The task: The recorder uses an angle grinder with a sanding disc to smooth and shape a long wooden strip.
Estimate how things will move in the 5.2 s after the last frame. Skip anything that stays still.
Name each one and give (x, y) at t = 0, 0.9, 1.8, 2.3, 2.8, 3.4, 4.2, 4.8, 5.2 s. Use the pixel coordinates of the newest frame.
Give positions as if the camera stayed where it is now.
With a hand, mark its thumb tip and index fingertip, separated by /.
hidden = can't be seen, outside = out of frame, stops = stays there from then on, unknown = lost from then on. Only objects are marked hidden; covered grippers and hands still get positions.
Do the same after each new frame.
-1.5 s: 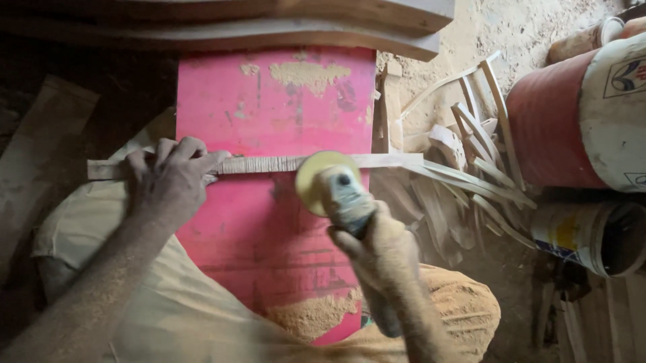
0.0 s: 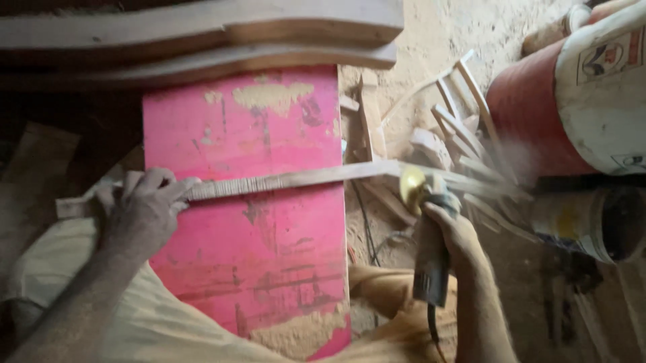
angle grinder with yellow sanding disc: (433, 230) (443, 260) (405, 258) (302, 288) (339, 249) (396, 225) (355, 234) (387, 216) (389, 217)
long wooden strip: (230, 188) outside (225, 180) (214, 227) (204, 235) (192, 242) (177, 249) stops
left hand: (183, 207)/(192, 186) outside (173, 204)/(172, 184) (160, 246)/(154, 248) (145, 253)/(144, 259) (160, 267)/(141, 257) (158, 272)/(143, 258) (154, 276)/(141, 261) (148, 278)/(143, 261)
right hand: (430, 210)/(426, 212) (461, 245)/(430, 254) (407, 260)/(395, 257) (279, 307)/(293, 260) (322, 262)/(343, 230) (376, 219)/(399, 205) (338, 242)/(367, 223) (374, 220)/(397, 210) (371, 219)/(396, 209)

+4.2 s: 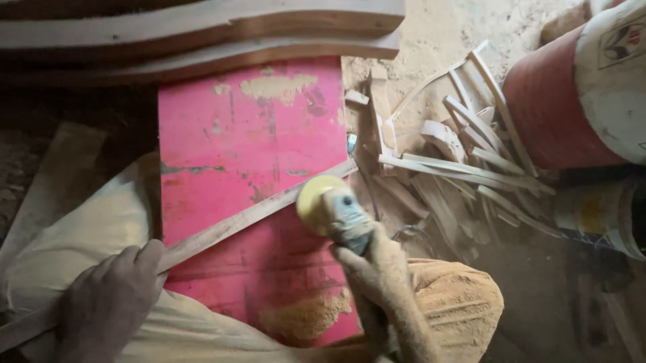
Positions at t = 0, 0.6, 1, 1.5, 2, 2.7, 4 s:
angle grinder with yellow sanding disc: (354, 243) (387, 225) (389, 226) (380, 235) (406, 241) (346, 259) (387, 235)
left hand: (163, 273)/(149, 259) (160, 277)/(149, 262) (155, 279)/(150, 262) (156, 282)/(151, 255) (165, 271)/(156, 255) (153, 263)/(143, 265) (162, 252)/(154, 256)
right hand: (336, 250)/(367, 232) (373, 229)/(397, 220) (371, 228)/(397, 219) (364, 242)/(390, 227) (390, 233)/(403, 223) (327, 265)/(349, 236) (371, 227)/(385, 211)

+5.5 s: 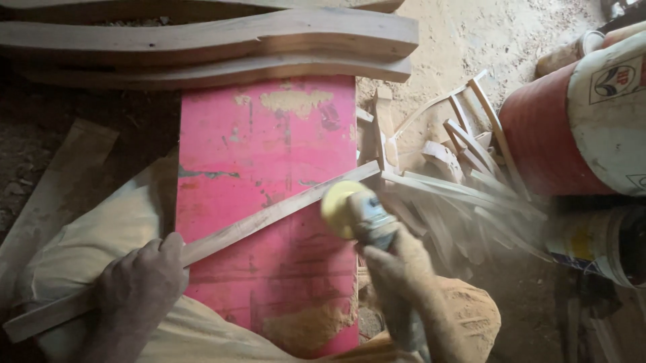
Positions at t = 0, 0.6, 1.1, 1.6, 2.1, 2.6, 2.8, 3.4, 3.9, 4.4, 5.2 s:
angle grinder with yellow sanding disc: (382, 250) (421, 234) (374, 250) (343, 265) (308, 282) (354, 254) (369, 245) (345, 275) (380, 245) (373, 245) (313, 274)
long wooden strip: (197, 250) (197, 251) (213, 239) (213, 245) (209, 243) (211, 245) (209, 245) (223, 241) (214, 241) stops
left hand: (175, 254)/(169, 255) (182, 258)/(174, 254) (161, 260)/(153, 256) (152, 267)/(146, 266) (151, 267)/(145, 262) (146, 267)/(143, 269) (150, 269)/(145, 268) (159, 261)/(154, 263) (157, 274)/(146, 266) (155, 267)/(144, 265) (151, 268)/(145, 271)
right hand: (361, 247)/(380, 227) (407, 223)/(416, 213) (360, 250)/(365, 230) (324, 276)/(342, 244) (285, 297)/(299, 261) (334, 259)/(350, 233) (349, 244)/(363, 225) (325, 281)/(342, 253) (361, 242)/(375, 225) (358, 246)/(369, 226) (292, 291)/(304, 258)

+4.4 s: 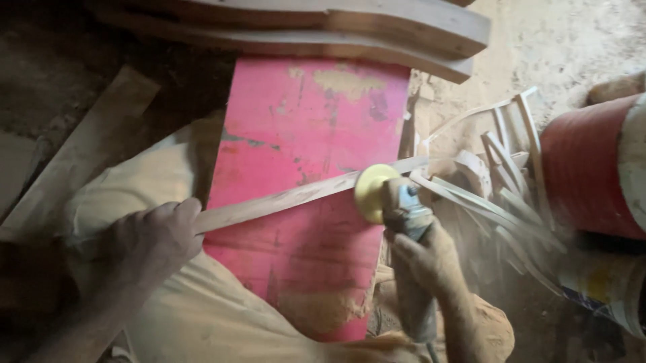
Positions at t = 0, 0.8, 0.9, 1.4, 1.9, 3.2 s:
angle grinder with yellow sanding disc: (410, 240) (353, 257) (365, 252) (398, 239) (428, 225) (379, 221)
right hand: (396, 239)/(407, 221) (331, 270)/(344, 240) (347, 265)/(360, 236) (380, 237)/(393, 216) (412, 220)/(425, 207) (362, 225)/(377, 200)

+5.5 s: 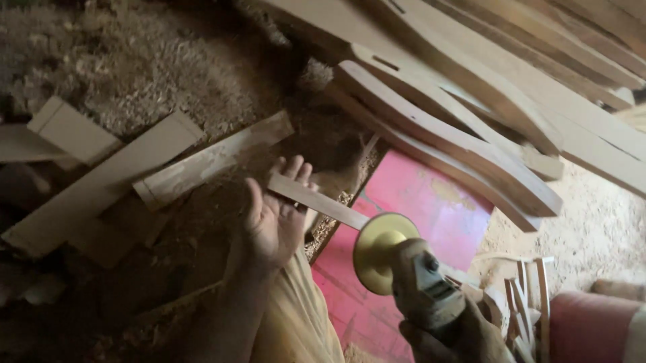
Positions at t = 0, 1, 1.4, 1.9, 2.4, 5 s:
angle grinder with yellow sanding disc: hidden (360, 245) (377, 264) (393, 281) (411, 294) outside
long wooden strip: (373, 228) (313, 197) (288, 185) (371, 227) (369, 230) hidden
left hand: (260, 185)/(278, 159) (215, 187)/(294, 163) (222, 181)/(290, 157) (268, 188)/(278, 158) (263, 188)/(271, 157) unknown

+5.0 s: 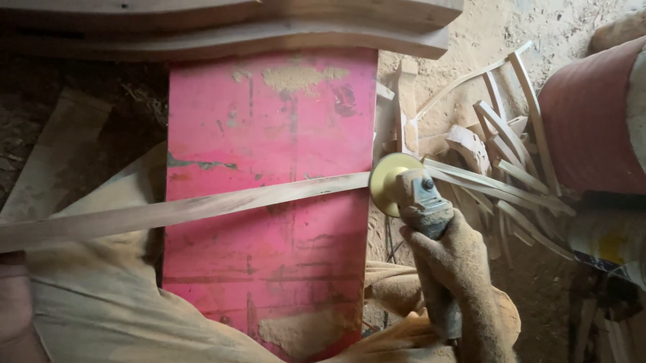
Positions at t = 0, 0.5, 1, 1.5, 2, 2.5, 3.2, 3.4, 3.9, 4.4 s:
angle grinder with yellow sanding disc: (430, 232) (458, 235) (409, 265) (246, 269) (394, 292) (419, 269) (424, 251) (393, 248) (406, 245) (416, 251)
long wooden strip: hidden (178, 207) (201, 183) (191, 190) (197, 175) (200, 164) (222, 170) (223, 171) (219, 172) (218, 173)
right hand: (407, 232)/(432, 218) (442, 230)/(462, 219) (387, 275)/(400, 247) (225, 288)/(255, 244) (369, 298)/(390, 277) (407, 256)/(419, 252) (408, 244)/(426, 242) (385, 249)/(407, 239) (397, 246)/(411, 237) (401, 246)/(417, 239)

